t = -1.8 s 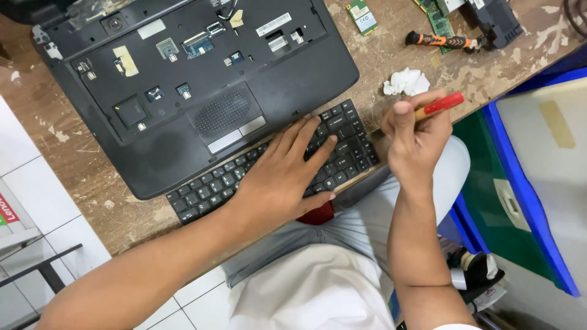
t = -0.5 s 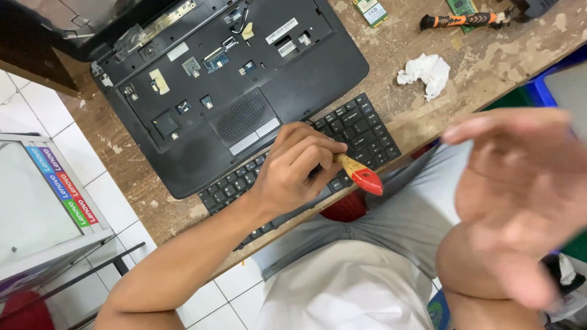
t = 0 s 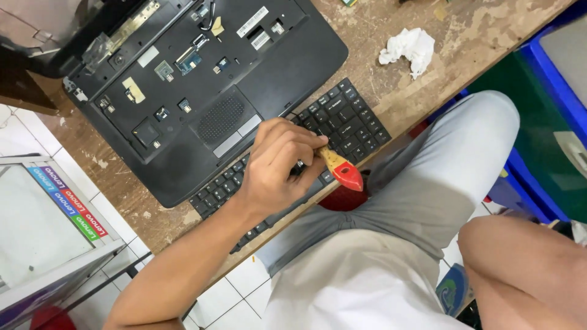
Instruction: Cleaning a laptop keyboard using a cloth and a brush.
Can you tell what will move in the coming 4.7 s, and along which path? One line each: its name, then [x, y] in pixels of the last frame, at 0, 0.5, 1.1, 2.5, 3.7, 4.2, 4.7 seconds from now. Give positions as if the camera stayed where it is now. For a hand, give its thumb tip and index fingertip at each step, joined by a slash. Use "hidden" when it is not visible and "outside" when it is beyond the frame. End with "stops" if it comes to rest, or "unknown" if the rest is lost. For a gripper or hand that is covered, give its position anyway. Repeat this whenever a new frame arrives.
wooden brush with red-tipped handle: [327, 156] [327, 154] [326, 155] [379, 123] [377, 114] [376, 127] [386, 103]

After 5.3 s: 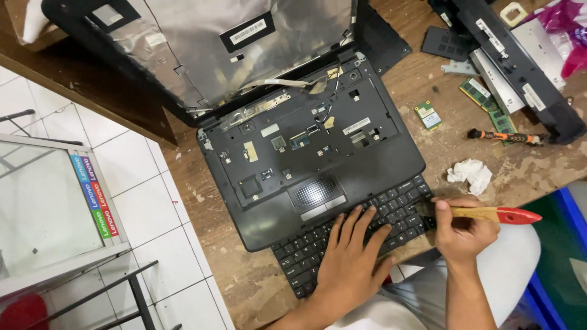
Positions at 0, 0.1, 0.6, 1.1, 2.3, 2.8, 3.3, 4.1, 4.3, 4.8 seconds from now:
wooden brush with red-tipped handle: [477, 213] [477, 214] [480, 191] [481, 207] [493, 220] [582, 214] [546, 214] [442, 190] [470, 171] [395, 223]
detached black laptop keyboard: [356, 235] [357, 235] [361, 234] [361, 238] [365, 259] [334, 209] [334, 194] stops
left hand: [391, 257]/[387, 228] [394, 257]/[389, 226] [397, 255]/[393, 227] [401, 268]/[399, 240] [375, 295]/[380, 240] [357, 242]/[342, 192] [355, 228]/[337, 179] stops
right hand: [441, 197]/[444, 206] [439, 200]/[442, 208] [451, 182]/[457, 187] [440, 206]/[445, 204] [451, 219]/[457, 217] [548, 202]/[547, 208] [501, 202]/[506, 203] [409, 192]/[409, 188] [443, 168]/[445, 167] [367, 225]/[364, 222]

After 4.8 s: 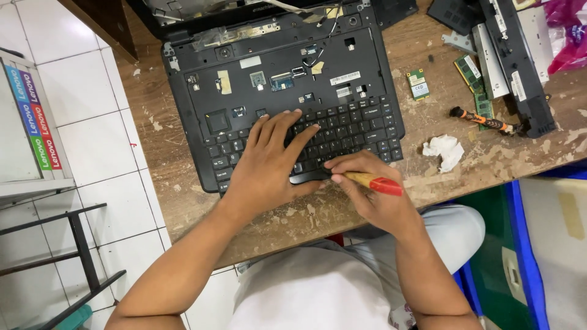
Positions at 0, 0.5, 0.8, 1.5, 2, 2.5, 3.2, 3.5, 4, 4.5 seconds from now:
wooden brush with red-tipped handle: [363, 179] [457, 154] [386, 195] [434, 188] [444, 180] [453, 154] [466, 99] [472, 141] [460, 170] [459, 161]
right hand: [335, 177]/[333, 174] [425, 146]/[427, 146] [351, 193]/[348, 186] [396, 177]/[399, 175] [410, 168]/[413, 170] [415, 143]/[421, 143] [428, 87]/[432, 87] [437, 124]/[442, 126] [430, 153]/[435, 154] [425, 147]/[426, 149]

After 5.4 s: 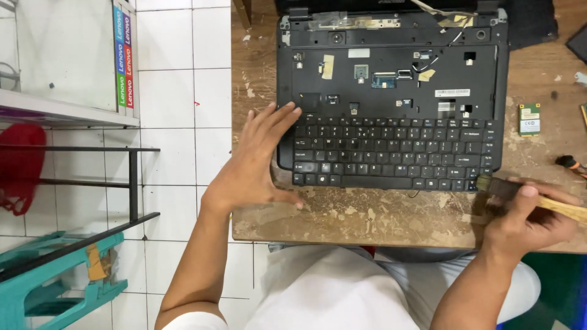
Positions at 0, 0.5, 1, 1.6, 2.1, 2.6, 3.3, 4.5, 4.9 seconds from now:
wooden brush with red-tipped handle: [550, 204] outside [578, 191] [575, 173] [539, 174] [539, 174] [539, 174] outside [421, 136]
crumpled white tissue: [539, 194] [539, 194] [539, 194] [539, 194] [526, 194] [540, 187] [312, 179] [505, 209] [505, 209]
left hand: [308, 210]/[300, 111] [310, 192]/[300, 111] [312, 191]/[301, 115] [315, 193]/[300, 120] [316, 191]/[304, 121] [317, 192]/[309, 121] stops
right hand: [530, 186]/[527, 187] outside/[568, 204] [555, 201]/[572, 196] [563, 185]/[581, 170] [518, 209]/[536, 191] [540, 195]/[554, 189] [328, 191]/[323, 181] outside [395, 147]/[392, 134]

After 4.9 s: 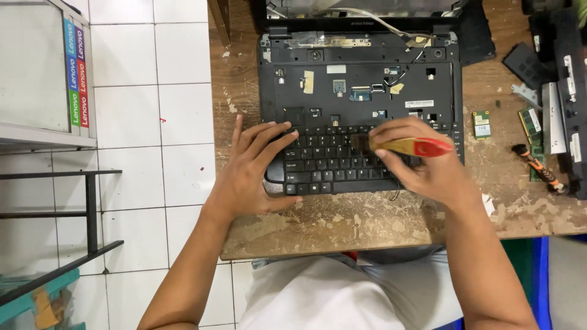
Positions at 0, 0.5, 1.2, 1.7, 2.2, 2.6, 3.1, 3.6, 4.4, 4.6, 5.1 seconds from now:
wooden brush with red-tipped handle: [402, 145] [384, 145] [404, 111] [394, 126] [375, 145] [365, 152] [361, 150] [363, 155] [367, 132] [385, 124] [357, 112]
right hand: [377, 156]/[373, 144] [370, 138]/[365, 134] [383, 134]/[379, 123] [373, 138]/[371, 129] [358, 143]/[354, 139] [357, 157]/[349, 149] [358, 153]/[343, 144] [355, 159]/[341, 148] [347, 143]/[346, 135] [359, 134]/[362, 127] [334, 125]/[334, 122]

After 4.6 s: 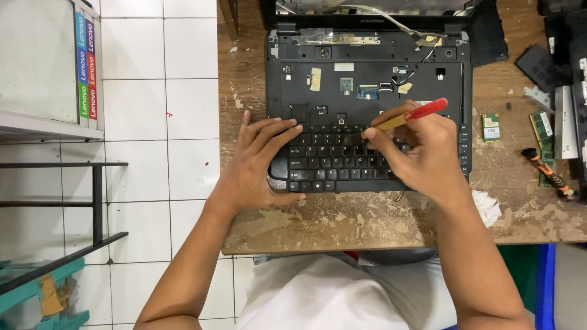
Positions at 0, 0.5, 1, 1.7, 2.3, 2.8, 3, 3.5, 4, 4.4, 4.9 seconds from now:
wooden brush with red-tipped handle: [393, 123] [365, 109] [415, 123] [396, 105] [405, 105] [391, 107] [418, 98] [388, 109] [416, 110] [391, 118] [489, 132]
detached black laptop keyboard: [379, 159] [379, 158] [379, 159] [380, 164] stops
left hand: [309, 197]/[304, 128] [310, 197]/[304, 128] [308, 199]/[301, 130] [308, 201]/[300, 131] [306, 202]/[301, 132] [308, 202]/[305, 130] [307, 200]/[306, 129] [307, 202]/[306, 130] [307, 202]/[305, 129] [310, 202]/[305, 130] [308, 195]/[304, 151]
right hand: [366, 133]/[370, 125] [341, 122]/[341, 120] [389, 131]/[388, 125] [383, 126]/[381, 121] [389, 124]/[390, 116] [379, 132]/[376, 121] [401, 112]/[397, 103] [374, 131]/[375, 121] [392, 124]/[401, 115] [370, 128]/[379, 125] [453, 130]/[466, 129]

